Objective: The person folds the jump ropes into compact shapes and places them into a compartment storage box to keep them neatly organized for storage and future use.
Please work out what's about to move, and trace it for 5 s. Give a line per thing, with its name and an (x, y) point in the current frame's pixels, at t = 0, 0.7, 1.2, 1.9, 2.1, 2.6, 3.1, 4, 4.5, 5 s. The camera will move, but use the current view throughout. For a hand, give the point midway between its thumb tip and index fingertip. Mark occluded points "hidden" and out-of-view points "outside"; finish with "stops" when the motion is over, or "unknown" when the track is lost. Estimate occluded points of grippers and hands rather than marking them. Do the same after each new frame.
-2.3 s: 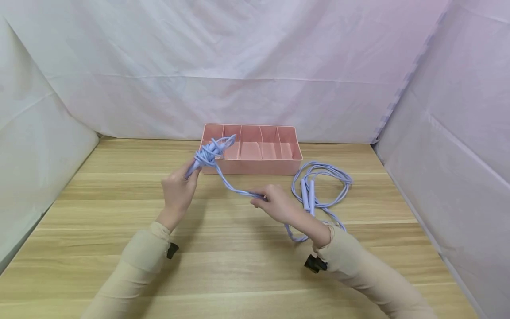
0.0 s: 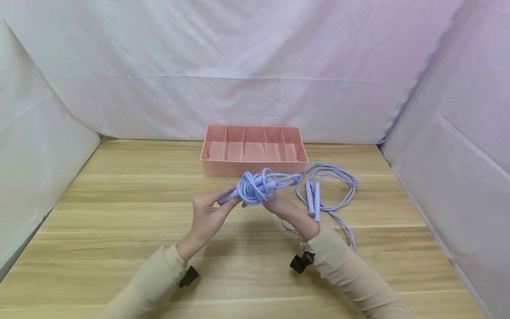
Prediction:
light blue jump rope: (255, 188) (250, 180) (241, 174) (224, 172) (226, 175) (249, 200) (268, 224) (238, 178) (231, 174) (235, 181)
left hand: (240, 195) (235, 187) (226, 181) (212, 178) (214, 181) (232, 202) (252, 223) (230, 192) (222, 189) (228, 196)

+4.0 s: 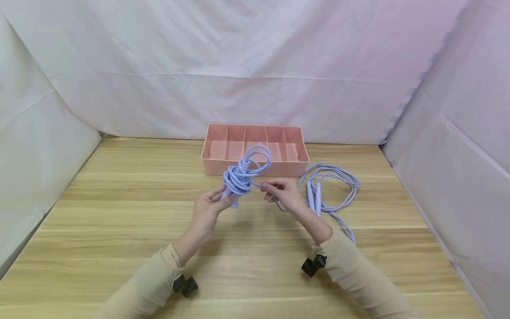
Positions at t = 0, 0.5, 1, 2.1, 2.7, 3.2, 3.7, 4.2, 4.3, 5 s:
light blue jump rope: (239, 178) (232, 175) (237, 182) (251, 206) (255, 221) (248, 205) (247, 205) (247, 210) (248, 213) (254, 219)
left hand: (232, 193) (223, 189) (228, 196) (242, 218) (240, 232) (238, 223) (238, 219) (236, 222) (236, 225) (242, 230)
right hand: (263, 186) (266, 193) (259, 203) (249, 196) (260, 199) (265, 183) (272, 189) (268, 198) (270, 202) (280, 206)

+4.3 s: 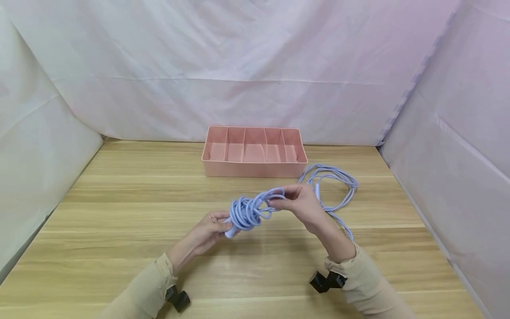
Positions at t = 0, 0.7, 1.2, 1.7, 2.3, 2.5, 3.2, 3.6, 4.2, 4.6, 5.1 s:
light blue jump rope: (248, 212) (254, 218) (253, 206) (251, 214) (246, 208) (247, 209) (246, 203) (248, 207) (251, 216) (255, 220) (247, 203)
left hand: (237, 224) (242, 229) (241, 217) (239, 221) (235, 215) (235, 219) (234, 217) (236, 221) (239, 225) (245, 227) (234, 211)
right hand: (269, 201) (280, 204) (276, 194) (275, 207) (272, 207) (272, 204) (277, 194) (272, 194) (267, 203) (279, 214) (271, 206)

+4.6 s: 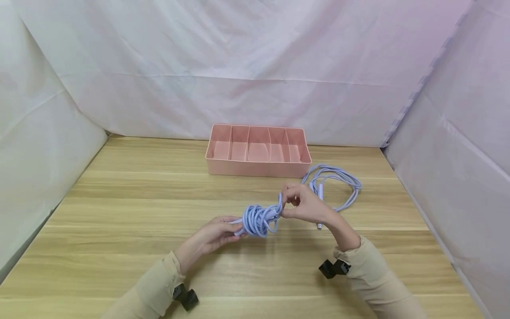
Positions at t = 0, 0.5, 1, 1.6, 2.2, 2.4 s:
light blue jump rope: (258, 220) (251, 202) (250, 189) (248, 179) (253, 172) (258, 166)
left hand: (248, 227) (237, 210) (239, 203) (236, 194) (242, 186) (248, 183)
right hand: (282, 214) (274, 206) (263, 192) (250, 188) (250, 186) (256, 178)

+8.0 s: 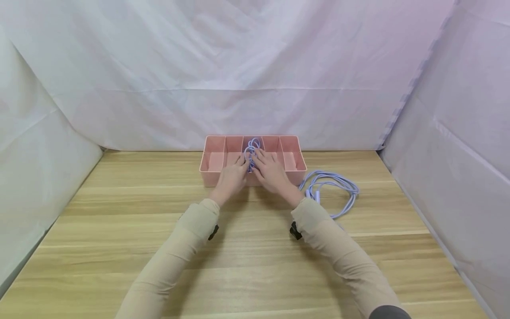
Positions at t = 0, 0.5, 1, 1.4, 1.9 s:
right hand: (252, 161) (250, 168) (261, 161) (287, 168) (296, 176)

